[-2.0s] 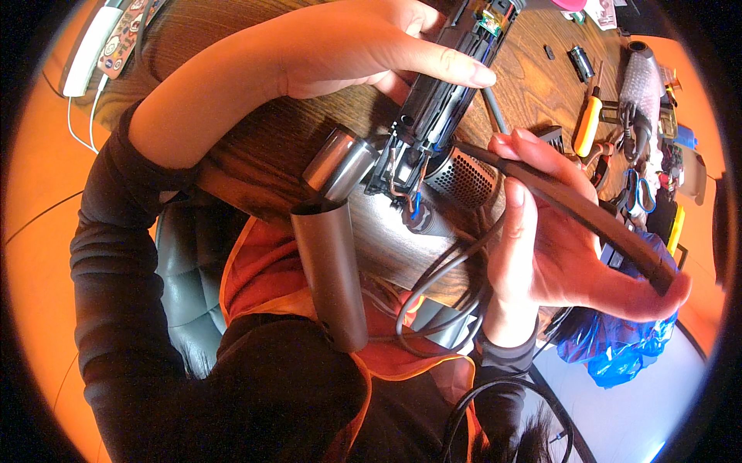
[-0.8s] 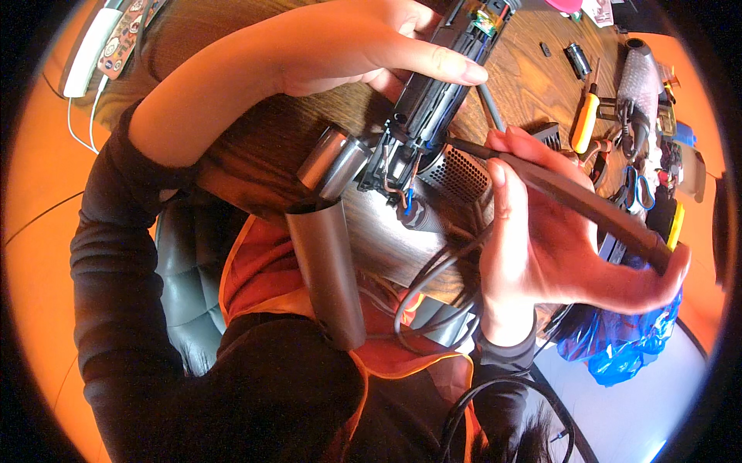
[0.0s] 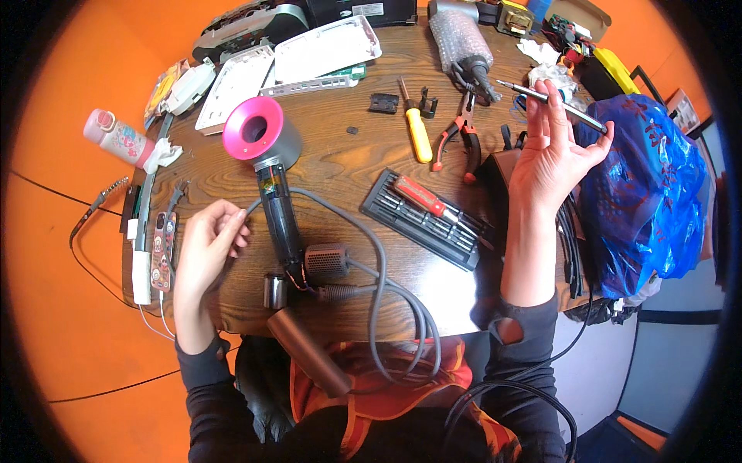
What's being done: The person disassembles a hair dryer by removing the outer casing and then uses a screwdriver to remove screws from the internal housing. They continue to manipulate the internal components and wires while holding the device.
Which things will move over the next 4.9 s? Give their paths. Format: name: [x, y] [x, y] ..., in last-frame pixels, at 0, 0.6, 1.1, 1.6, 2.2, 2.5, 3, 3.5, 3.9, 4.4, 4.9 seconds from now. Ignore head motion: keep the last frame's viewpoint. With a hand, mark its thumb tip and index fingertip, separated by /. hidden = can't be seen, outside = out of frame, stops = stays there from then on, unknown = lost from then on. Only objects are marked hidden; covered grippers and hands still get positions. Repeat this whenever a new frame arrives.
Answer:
slim dark grey precision screwdriver: [559, 105] [542, 102] [544, 101] [502, 102] [489, 107] [484, 109] [485, 119] [488, 113] [485, 122] [493, 115] [444, 140]
tiny metal screw: hidden hidden hidden hidden [392, 135] [390, 137] [383, 147] [392, 139] [387, 142] [394, 135] [368, 175]
left hand: [245, 209]/[249, 222] [448, 146]/[441, 140] [449, 143]/[448, 136] [395, 144]/[393, 135] [377, 131]/[389, 118] [371, 130]/[384, 116] [369, 129]/[376, 114] [370, 132]/[376, 114] [364, 132]/[372, 118] [307, 135]/[333, 133] [270, 196]/[288, 206]
right hand: [551, 98]/[598, 121] [540, 94]/[588, 113] [544, 95]/[588, 113] [500, 102]/[552, 87] [473, 109]/[551, 77] [465, 112]/[551, 80] [448, 127]/[563, 88] [458, 118]/[562, 84] [436, 130]/[562, 90] [465, 117]/[580, 91] [430, 145]/[525, 93]

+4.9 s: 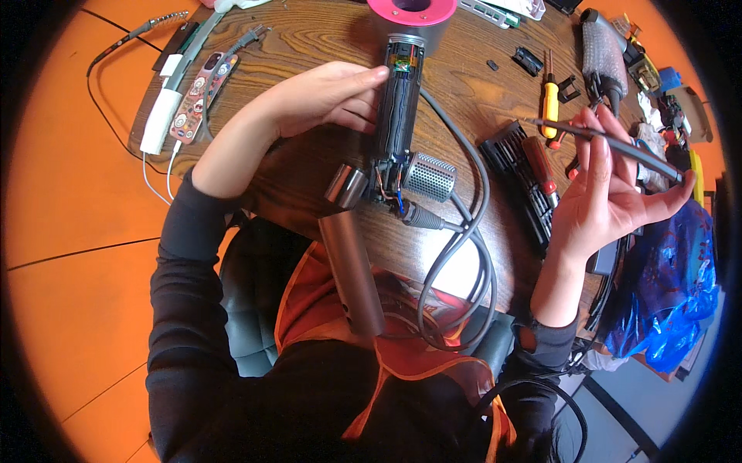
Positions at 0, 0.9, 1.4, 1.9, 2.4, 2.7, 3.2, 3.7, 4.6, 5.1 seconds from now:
grey and pink hair dryer with opened handle: [401, 90] [422, 93] stops
slim dark grey precision screwdriver: [612, 142] [493, 163] [470, 153] [475, 165] [471, 151] [466, 155] [483, 141] [442, 140] [459, 142] [456, 139]
tiny metal screw: [523, 119] [405, 152] [398, 151] [403, 153] hidden hidden hidden hidden hidden hidden
left hand: [387, 78]/[392, 99] [424, 101]/[439, 105] [424, 99]/[436, 106] [425, 105]/[428, 109] [427, 103]/[428, 104] [426, 103]/[429, 107] [425, 99]/[425, 104] [430, 105]/[423, 108] [416, 93]/[423, 104] [424, 103]/[423, 106]
right hand: [602, 139]/[681, 163] [474, 174]/[533, 108] [452, 168]/[487, 108] [474, 167]/[513, 109] [466, 162]/[494, 111] [455, 169]/[474, 119] [447, 169]/[447, 131] [407, 160]/[430, 113] [444, 165]/[456, 109] [432, 174]/[457, 108]

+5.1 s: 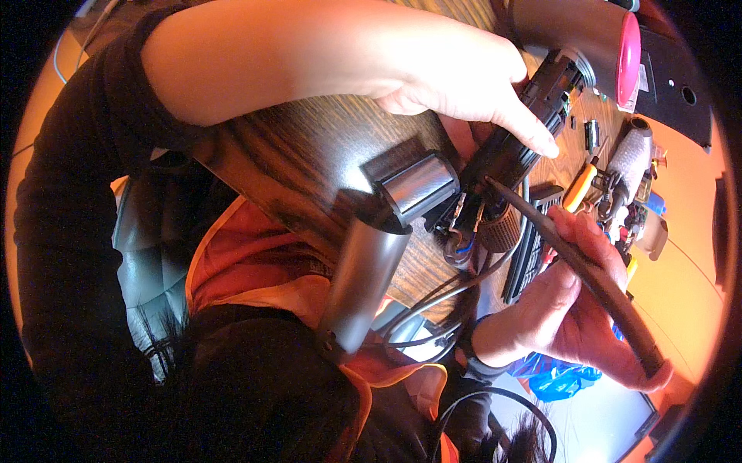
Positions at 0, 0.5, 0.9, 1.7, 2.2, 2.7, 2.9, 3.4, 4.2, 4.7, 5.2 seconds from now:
slim dark grey precision screwdriver: [589, 270] [590, 253] [584, 270] [586, 267] [593, 249] [607, 269] [597, 260] [586, 264] [606, 258] [589, 260] [581, 270]
left hand: [549, 153]/[516, 125] [546, 152]/[513, 124] [551, 161]/[517, 130] [551, 160]/[513, 128] [548, 153]/[514, 124] [556, 166]/[515, 130] [558, 164]/[518, 133] [555, 147]/[518, 123] [558, 161]/[505, 119] [548, 152]/[515, 125] [547, 157]/[516, 127]
right hand: [552, 285]/[594, 219] [547, 237]/[577, 201] [552, 268]/[602, 219] [552, 240]/[617, 201] [552, 240]/[627, 218] [600, 279]/[637, 252] [586, 270]/[624, 238] [548, 254]/[578, 203] [575, 261]/[606, 231] [527, 240]/[562, 196] [543, 252]/[579, 215]

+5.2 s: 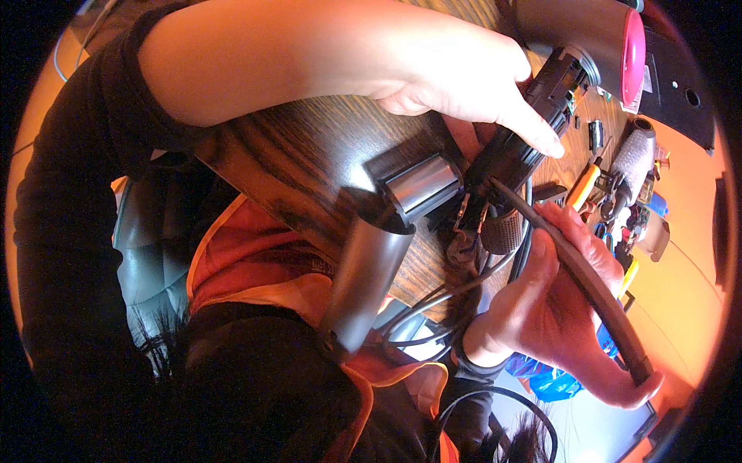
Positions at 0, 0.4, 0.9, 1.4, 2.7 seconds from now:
slim dark grey precision screwdriver: [584, 272] [593, 260] [600, 247] [607, 266] [586, 270]
left hand: [552, 158]/[520, 126] [556, 153]/[518, 124] [562, 155]/[525, 124] [567, 163]/[524, 122] [584, 161]/[527, 143]
right hand: [546, 254]/[583, 217] [550, 239]/[593, 200] [558, 235]/[607, 209] [588, 263]/[637, 242] [517, 229]/[546, 209]

